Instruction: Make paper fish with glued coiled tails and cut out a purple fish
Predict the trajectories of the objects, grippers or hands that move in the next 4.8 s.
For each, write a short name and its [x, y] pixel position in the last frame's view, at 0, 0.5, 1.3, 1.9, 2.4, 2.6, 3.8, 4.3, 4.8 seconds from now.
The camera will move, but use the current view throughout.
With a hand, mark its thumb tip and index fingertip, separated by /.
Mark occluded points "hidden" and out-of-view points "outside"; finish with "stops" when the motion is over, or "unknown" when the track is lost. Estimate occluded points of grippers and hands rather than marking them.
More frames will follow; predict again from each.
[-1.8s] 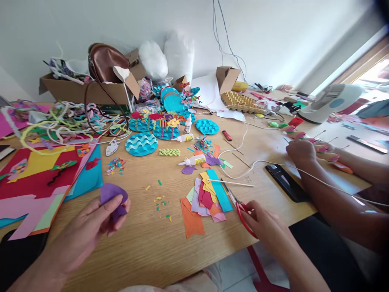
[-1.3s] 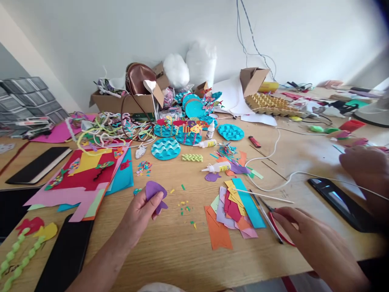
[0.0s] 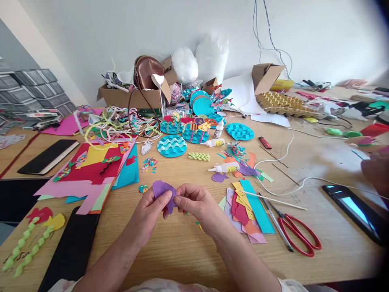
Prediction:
purple paper fish with green and yellow stripes: [164, 193] [165, 194] [164, 193] [165, 194] [166, 194] [166, 194] [170, 213] [174, 206] [155, 189]
left hand: [174, 192]/[173, 201] [175, 193]/[174, 202] [173, 192]/[171, 196] [175, 193]/[173, 198] [175, 193]/[174, 199] [176, 192]/[174, 198] [170, 210]/[185, 210] [168, 218]/[191, 210] [159, 200]/[166, 191]
right hand: [172, 199]/[176, 204] [175, 200]/[178, 203] [174, 198]/[177, 201] [172, 202]/[175, 205] [174, 200]/[174, 206] [174, 203]/[175, 208] [182, 207]/[181, 206] [182, 195]/[183, 202] [205, 199]/[203, 205]

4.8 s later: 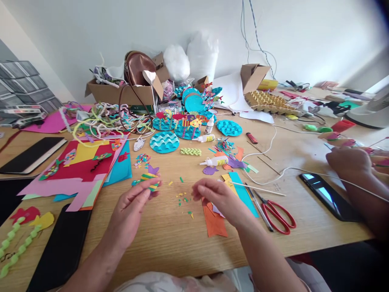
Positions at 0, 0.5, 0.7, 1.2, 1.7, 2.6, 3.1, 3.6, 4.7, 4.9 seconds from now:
purple paper fish with green and yellow stripes: [148, 181] [147, 183] [140, 183] [142, 182] [142, 182] [150, 186] [147, 184] [147, 185] [148, 188] [153, 188]
green and yellow paper scraps: [183, 199] [179, 194] [176, 183] [178, 180] [180, 178] [182, 185] [182, 181] [185, 182] [181, 179] hidden
left hand: [151, 191]/[158, 182] [150, 188]/[145, 173] [143, 186]/[135, 169] [145, 184]/[143, 179] [142, 184]/[142, 181] [150, 186]/[148, 180] [148, 186]/[145, 180] [148, 187]/[145, 180] [150, 190]/[146, 184] [152, 190]/[149, 183]
right hand: [195, 189]/[193, 195] [183, 194]/[182, 199] [179, 193]/[176, 201] [172, 176]/[165, 181] [184, 182]/[176, 190] [191, 170]/[182, 180] [191, 176]/[184, 188] [184, 185]/[178, 202] [189, 165]/[183, 176] [184, 163]/[178, 172]

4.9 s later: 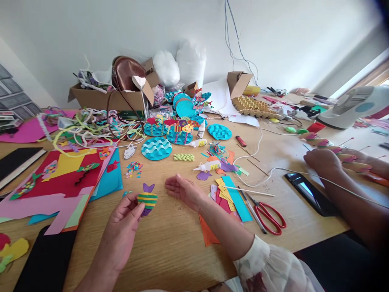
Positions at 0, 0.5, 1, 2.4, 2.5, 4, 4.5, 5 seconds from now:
purple paper fish with green and yellow stripes: [147, 200] [155, 199] [160, 198] [175, 207] [174, 207] [159, 195] [160, 209] [159, 215]
left hand: [146, 203]/[142, 195] [156, 201]/[152, 195] [152, 200]/[153, 196] [161, 210]/[160, 200] [162, 209]/[162, 199] [145, 194]/[149, 188] [158, 210]/[161, 207] [150, 212]/[158, 208]
right hand: [178, 170]/[173, 180] [165, 198]/[164, 192] [162, 196]/[167, 195] [184, 199]/[176, 204] [183, 199]/[176, 204] [167, 197]/[165, 203] [165, 213]/[165, 207] [170, 218]/[163, 217]

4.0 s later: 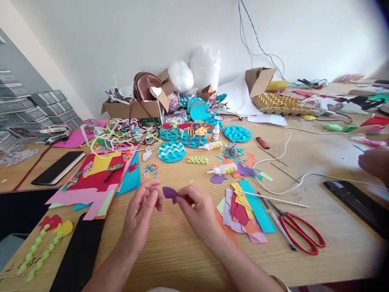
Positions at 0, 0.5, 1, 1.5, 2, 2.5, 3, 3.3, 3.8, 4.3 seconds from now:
purple paper fish with green and yellow stripes: [171, 194] [172, 207] [172, 214] [175, 214] stops
white glue bottle with yellow label: [224, 170] [224, 170] [224, 170] [221, 169] [223, 166] [226, 190] [221, 191] [204, 194] [186, 198] [182, 202]
left hand: [157, 192]/[161, 187] [170, 208]/[173, 206] [163, 211]/[170, 208] [169, 219]/[177, 214] [170, 217]/[177, 213] [171, 219]/[178, 213] [168, 218]/[177, 215] [171, 220]/[177, 216] stops
right hand: [178, 197]/[176, 202] [177, 212]/[177, 206] [182, 219]/[176, 216] [222, 181]/[215, 175] [233, 169]/[224, 164] [223, 197]/[223, 186] [217, 197]/[220, 185] [199, 199]/[202, 190] [181, 205]/[185, 200] [177, 207]/[183, 206]

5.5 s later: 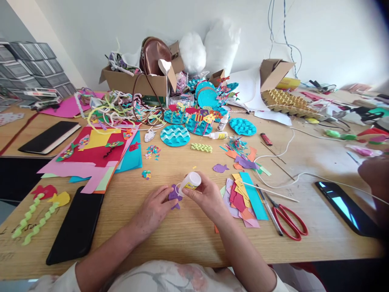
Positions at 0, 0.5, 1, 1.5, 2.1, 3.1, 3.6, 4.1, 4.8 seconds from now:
white glue bottle with yellow label: [190, 182] [186, 183] [185, 186] [185, 186] [185, 184] [185, 182] [183, 181] [182, 183] [179, 183]
right hand: [181, 189]/[186, 183] [177, 187]/[185, 188] [176, 186]/[183, 191] [176, 187]/[183, 192] [176, 187]/[183, 190] [176, 189]/[180, 183] [175, 187]/[180, 184] [174, 187]/[180, 188] [172, 184]/[180, 189]

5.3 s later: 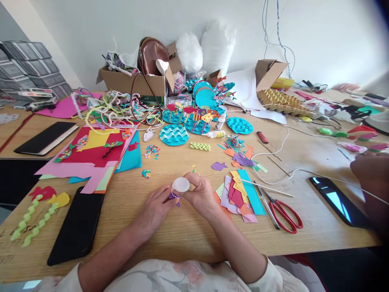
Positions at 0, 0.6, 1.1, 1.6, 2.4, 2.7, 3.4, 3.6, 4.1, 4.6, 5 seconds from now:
white glue bottle with yellow label: [181, 186] [183, 182] [184, 182] [184, 178] [186, 181] [183, 179] [184, 176] [183, 177] [183, 178] [181, 180] [183, 184]
right hand: [174, 185]/[181, 190] [175, 184]/[181, 188] [175, 184]/[181, 185] [175, 182]/[182, 183] [178, 186]/[183, 183] [176, 184]/[181, 183] [176, 181]/[183, 181] [175, 180]/[183, 183] [174, 180]/[182, 184] [174, 183]/[182, 187] [175, 185]/[183, 188]

